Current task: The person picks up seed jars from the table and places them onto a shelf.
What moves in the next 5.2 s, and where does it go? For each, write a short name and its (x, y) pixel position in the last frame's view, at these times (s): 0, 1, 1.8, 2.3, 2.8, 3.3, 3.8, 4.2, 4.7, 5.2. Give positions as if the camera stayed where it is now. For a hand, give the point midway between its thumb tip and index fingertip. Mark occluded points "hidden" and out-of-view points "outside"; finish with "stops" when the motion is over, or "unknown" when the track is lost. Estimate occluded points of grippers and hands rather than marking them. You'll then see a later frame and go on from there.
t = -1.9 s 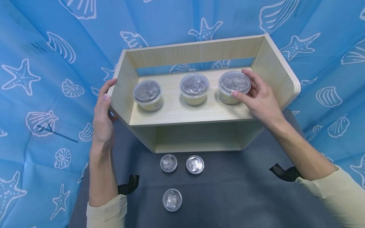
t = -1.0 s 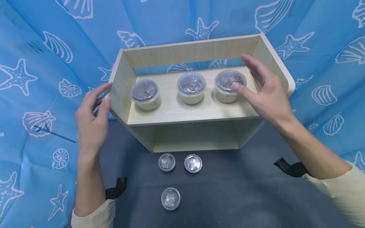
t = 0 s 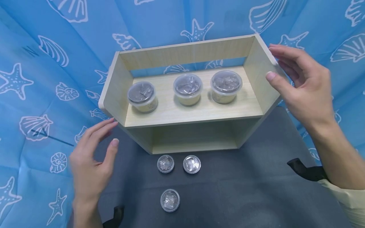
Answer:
clear lidded seed jar: (170, 200) (170, 200) (170, 200) (170, 200) (170, 200) (170, 202) (171, 198) (170, 195) (170, 188) (166, 173)
left hand: (120, 130) (158, 170) (170, 188) (177, 197) (179, 199) (180, 202) (179, 198) (178, 196) (176, 188) (173, 174)
right hand: (274, 64) (278, 70) (279, 71) stops

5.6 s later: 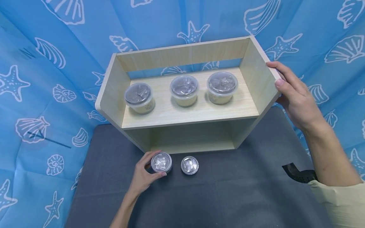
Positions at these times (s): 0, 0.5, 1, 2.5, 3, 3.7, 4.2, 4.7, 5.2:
clear lidded seed jar: (161, 163) (160, 151) (162, 145) stops
left hand: (167, 162) (164, 151) (166, 144) (167, 142) (165, 144) (162, 154) (166, 163) stops

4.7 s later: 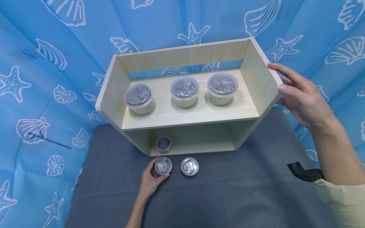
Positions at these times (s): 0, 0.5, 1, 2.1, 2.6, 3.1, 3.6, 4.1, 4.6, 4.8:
clear lidded seed jar: (163, 166) (164, 166) (165, 162) (183, 146) (190, 142) (194, 142) stops
left hand: (168, 165) (168, 166) (169, 161) (187, 145) (193, 142) (197, 142) (197, 143) (197, 142) (193, 144) (190, 147)

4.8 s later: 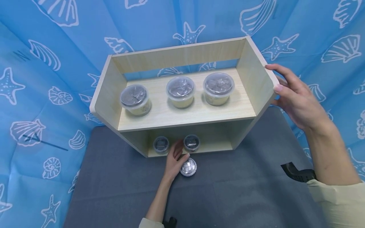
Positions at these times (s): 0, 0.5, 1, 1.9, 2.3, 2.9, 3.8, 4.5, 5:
clear lidded seed jar: (188, 167) (188, 167) (188, 167) (189, 167) (196, 166) (207, 161) (219, 150) (222, 143) (222, 141)
left hand: (188, 147) (188, 156) (192, 165) (195, 165) (203, 165) (214, 160) (225, 149) (228, 142) (227, 139)

